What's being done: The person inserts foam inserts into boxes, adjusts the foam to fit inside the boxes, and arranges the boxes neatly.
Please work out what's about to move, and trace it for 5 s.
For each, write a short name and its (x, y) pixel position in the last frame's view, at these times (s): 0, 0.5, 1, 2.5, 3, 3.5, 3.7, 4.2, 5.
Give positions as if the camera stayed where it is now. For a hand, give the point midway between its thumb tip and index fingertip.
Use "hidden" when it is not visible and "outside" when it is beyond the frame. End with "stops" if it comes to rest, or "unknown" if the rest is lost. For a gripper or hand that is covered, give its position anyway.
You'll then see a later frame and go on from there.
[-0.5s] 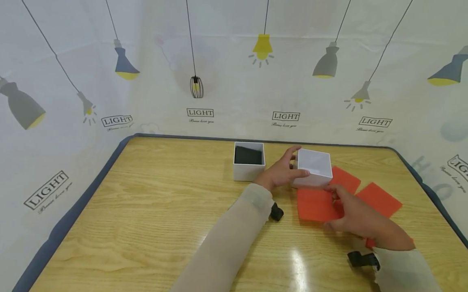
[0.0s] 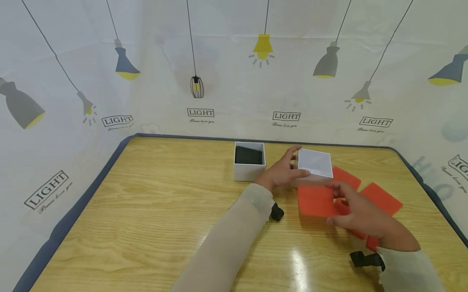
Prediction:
red foam insert: (317, 200) (319, 192) (324, 182) (324, 161) (320, 159) (316, 159) stops
right hand: (322, 197) (324, 191) (330, 183) (329, 161) (323, 159) (320, 159) (319, 159) (321, 160) (307, 174)

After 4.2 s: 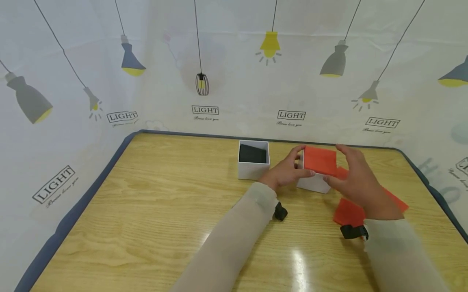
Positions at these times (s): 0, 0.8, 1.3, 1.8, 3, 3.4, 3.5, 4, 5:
right hand: (326, 160) (312, 173) (309, 174) (309, 177) (306, 177) (307, 178) (306, 178) stops

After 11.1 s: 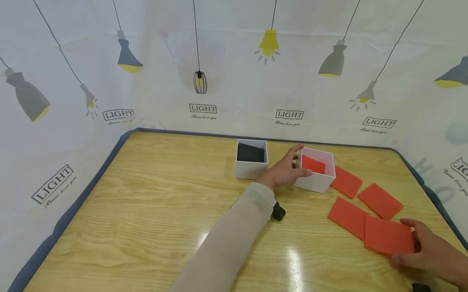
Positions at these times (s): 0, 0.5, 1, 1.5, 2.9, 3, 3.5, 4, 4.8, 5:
red foam insert: (389, 237) (388, 235) (386, 236) (389, 236) (360, 205) (359, 200) (344, 179) (335, 167) (322, 158) (320, 159)
right hand: (387, 230) (386, 227) (385, 227) (386, 229) (358, 202) (357, 198) (344, 177) (335, 165) (322, 156) (321, 157)

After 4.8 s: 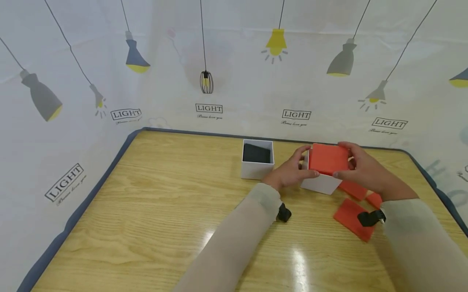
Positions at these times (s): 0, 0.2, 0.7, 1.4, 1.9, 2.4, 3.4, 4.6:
red foam insert: (329, 159) (327, 160) (326, 161) (326, 162) (326, 161) (325, 161) (320, 162) (323, 164)
right hand: (330, 158) (329, 158) (325, 160) (326, 174) (323, 178) (320, 175) (315, 169) (319, 178)

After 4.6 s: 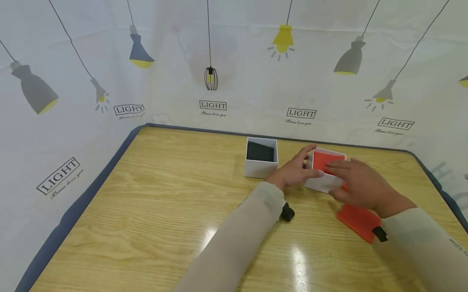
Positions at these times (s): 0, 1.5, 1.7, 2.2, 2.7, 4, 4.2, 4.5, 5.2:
right hand: (324, 178) (321, 171) (330, 174) (355, 181) (374, 190) (372, 207) (372, 208) (369, 213) (363, 221)

